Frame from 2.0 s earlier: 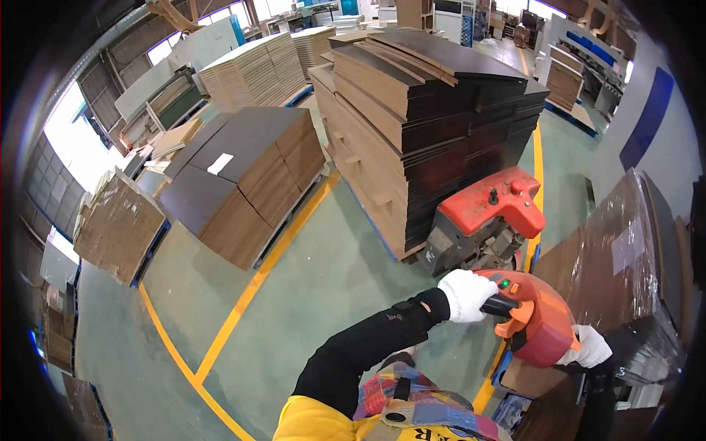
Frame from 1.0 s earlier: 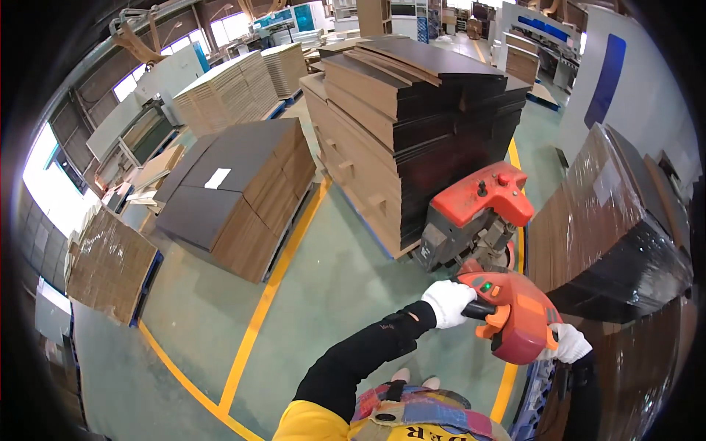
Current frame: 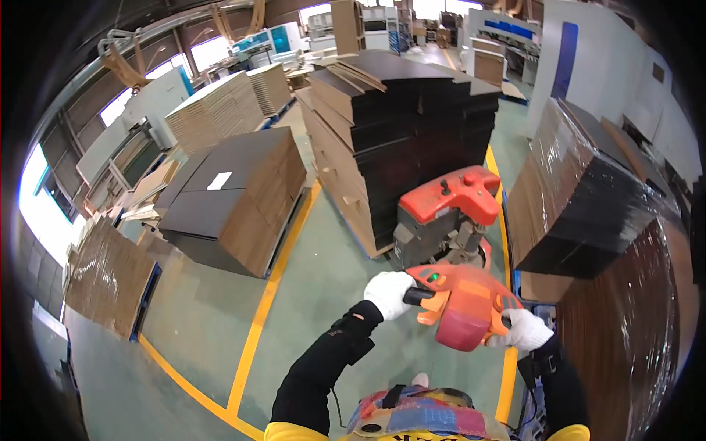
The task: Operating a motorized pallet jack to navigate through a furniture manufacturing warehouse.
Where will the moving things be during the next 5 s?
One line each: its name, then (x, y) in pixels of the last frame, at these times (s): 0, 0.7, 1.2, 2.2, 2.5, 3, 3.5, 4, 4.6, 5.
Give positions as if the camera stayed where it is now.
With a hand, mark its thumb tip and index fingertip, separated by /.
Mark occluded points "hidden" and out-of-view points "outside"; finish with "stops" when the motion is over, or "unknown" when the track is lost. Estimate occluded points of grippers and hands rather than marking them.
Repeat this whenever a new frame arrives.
red electric pallet jack: (450, 235) (444, 255) (478, 289) (465, 378) (464, 405) outside outside outside hidden hidden
pallet stacked with dark panels: (395, 141) (388, 144) (445, 159) (459, 217) (471, 252) (559, 345) (637, 392) hidden hidden hidden
left hand: (411, 299)/(410, 291) (410, 321)/(411, 313) (399, 347)/(396, 338) (366, 425)/(368, 419) outside outside outside unknown
right hand: (488, 345)/(501, 321) (491, 368)/(501, 348) (484, 406)/(502, 388) outside outside outside unknown

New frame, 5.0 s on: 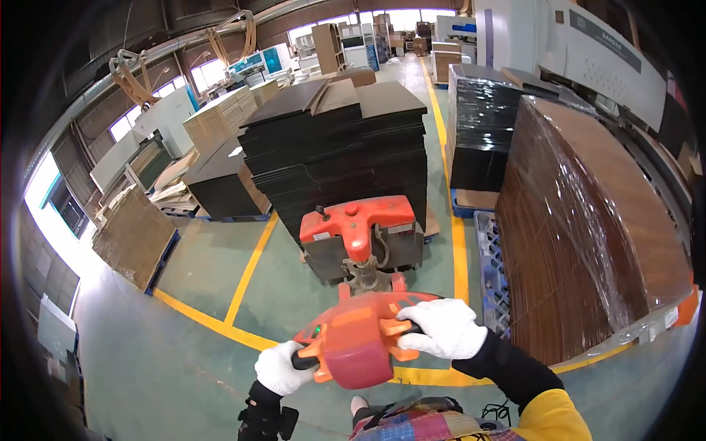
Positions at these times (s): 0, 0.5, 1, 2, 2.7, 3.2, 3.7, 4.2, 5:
red electric pallet jack: (361, 265) (386, 264) (380, 268) (334, 269) (373, 252) (386, 248) (359, 263) (334, 266) (317, 229)
pallet stacked with dark panels: (336, 149) (360, 145) (349, 153) (290, 164) (340, 142) (360, 143) (339, 161) (314, 168) (310, 145)
left hand: (319, 366)/(305, 351) (370, 376)/(354, 367) (413, 367)/(391, 361) (406, 337)/(391, 328) (432, 328)/(414, 325) (433, 325)/(417, 322) (415, 331)/(403, 327) (391, 333)/(381, 328) (341, 310)/(332, 302)
right hand: (401, 341)/(407, 315) (453, 329)/(452, 307) (492, 296)/(482, 284) (479, 240)/(479, 250) (486, 235)/(494, 242) (483, 245)/(484, 246) (470, 247)/(477, 256) (454, 251)/(454, 260) (407, 245)/(418, 254)

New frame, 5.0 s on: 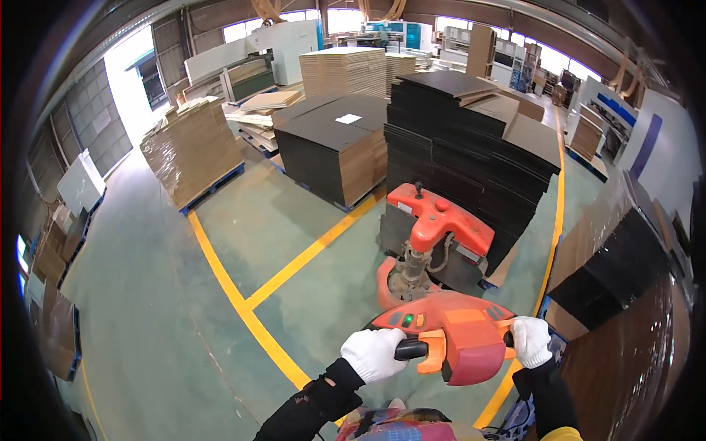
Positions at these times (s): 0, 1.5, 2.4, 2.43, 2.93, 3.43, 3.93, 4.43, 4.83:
red electric pallet jack: (426, 254) (383, 200) (384, 173) (384, 174) (376, 177) (373, 185) (386, 198) (398, 209) (404, 198)
pallet stacked with dark panels: (467, 151) (429, 121) (426, 110) (427, 111) (418, 114) (414, 125) (438, 136) (460, 150) (464, 146)
left hand: (407, 359)/(400, 344) (332, 267)/(333, 257) (333, 227)/(338, 221) (333, 227)/(338, 221) (327, 221)/(333, 215) (326, 238)/(331, 230) (331, 260)/(335, 253) (331, 258)/(333, 247) (332, 246)/(332, 235)
right hand: (512, 325)/(514, 336) (421, 283)/(424, 286) (412, 241)/(415, 250) (411, 241)/(415, 250) (404, 248)/(409, 258) (403, 255)/(406, 268) (399, 275)/(404, 276) (396, 258)/(399, 265) (392, 248)/(395, 257)

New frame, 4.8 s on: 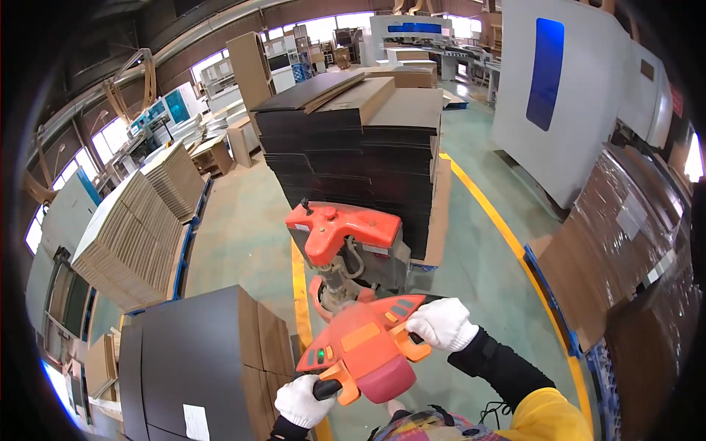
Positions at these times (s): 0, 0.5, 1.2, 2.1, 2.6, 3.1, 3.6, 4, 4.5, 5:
red electric pallet jack: (342, 267) (326, 249) (298, 222) (276, 227) (289, 240) (294, 241) (278, 238) (267, 233) (275, 228) (300, 222)
pallet stacked with dark panels: (353, 148) (345, 147) (324, 133) (299, 145) (316, 155) (320, 155) (299, 160) (284, 162) (291, 157) (324, 150)
left hand: (338, 391)/(321, 383) (276, 360)/(266, 351) (222, 304)/(214, 294) (216, 248)/(209, 241) (216, 243)/(213, 240) (223, 245)/(219, 240) (221, 242)/(217, 235) (227, 248)/(226, 238) (243, 272)/(246, 259) (263, 274)/(263, 263)
right hand: (407, 324)/(410, 326) (344, 310)/(364, 319) (259, 288)/(280, 302) (225, 258)/(230, 251) (217, 258)/(230, 270) (224, 256)/(239, 270) (224, 253)/(234, 257) (232, 249)/(246, 265) (279, 263)/(286, 263) (308, 251)/(317, 257)

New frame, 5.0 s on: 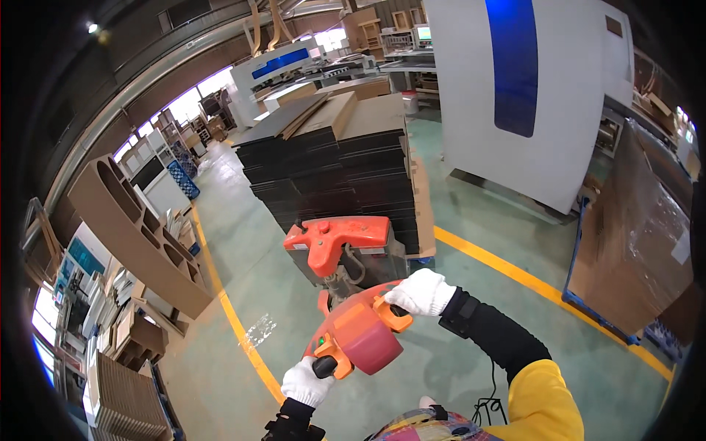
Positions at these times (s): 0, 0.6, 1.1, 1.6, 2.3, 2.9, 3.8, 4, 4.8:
red electric pallet jack: (342, 276) (338, 259) (314, 243) (311, 219) (299, 205) (273, 211) (260, 210) stops
pallet stacked with dark panels: (329, 163) (331, 159) (312, 156) (315, 141) (314, 136) (287, 143) (272, 144) stops
left hand: (334, 377)/(318, 365) (330, 357)/(316, 347) (330, 331)/(319, 324) (315, 308)/(305, 304) (254, 290)/(248, 285) (216, 265)/(218, 258) (212, 250)/(219, 239) (213, 247)/(222, 239) (214, 244)/(220, 233)
right hand: (390, 298)/(396, 301) (380, 279)/(389, 286) (378, 255)/(384, 262) (355, 237)/(364, 246) (291, 237)/(307, 246) (229, 240)/(242, 247) (219, 229)/(231, 244) stops

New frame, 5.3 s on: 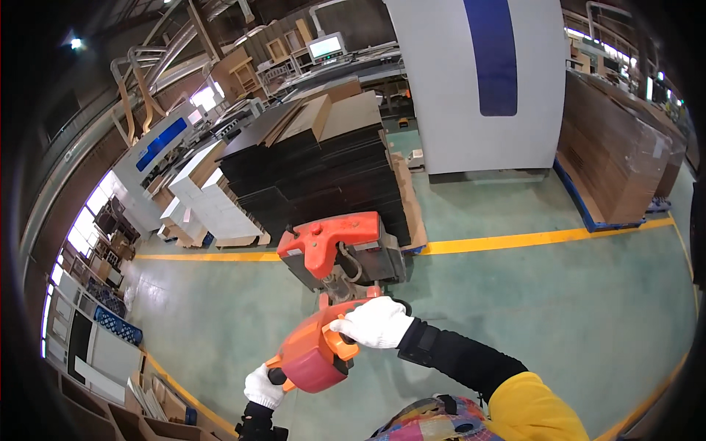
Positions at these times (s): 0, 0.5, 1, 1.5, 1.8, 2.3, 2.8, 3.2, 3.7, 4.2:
red electric pallet jack: (334, 276) (334, 270) (332, 258) (328, 247) (318, 245) (292, 244) (261, 268) (255, 262) (238, 250) (208, 251)
pallet stacked with dark panels: (309, 165) (310, 163) (310, 157) (311, 152) (304, 153) (281, 158) (245, 190) (244, 191) (231, 185) (198, 202)
left hand: (293, 376)/(279, 361) (323, 370)/(311, 361) (326, 352)/(313, 346) (314, 344)/(304, 339) (300, 339)/(291, 333) (283, 330)/(273, 321) (264, 333)/(261, 330) (246, 331)/(240, 325) (215, 313)/(213, 305) (201, 284)/(201, 280)
right hand: (336, 330)/(355, 330) (379, 296)/(378, 295) (376, 277)/(369, 275) (366, 272)/(361, 271) (352, 272)/(346, 270) (326, 273)/(332, 274) (314, 294)/(318, 291) (290, 299)/(290, 296) (235, 296)/(246, 302) (203, 291)/(211, 290)

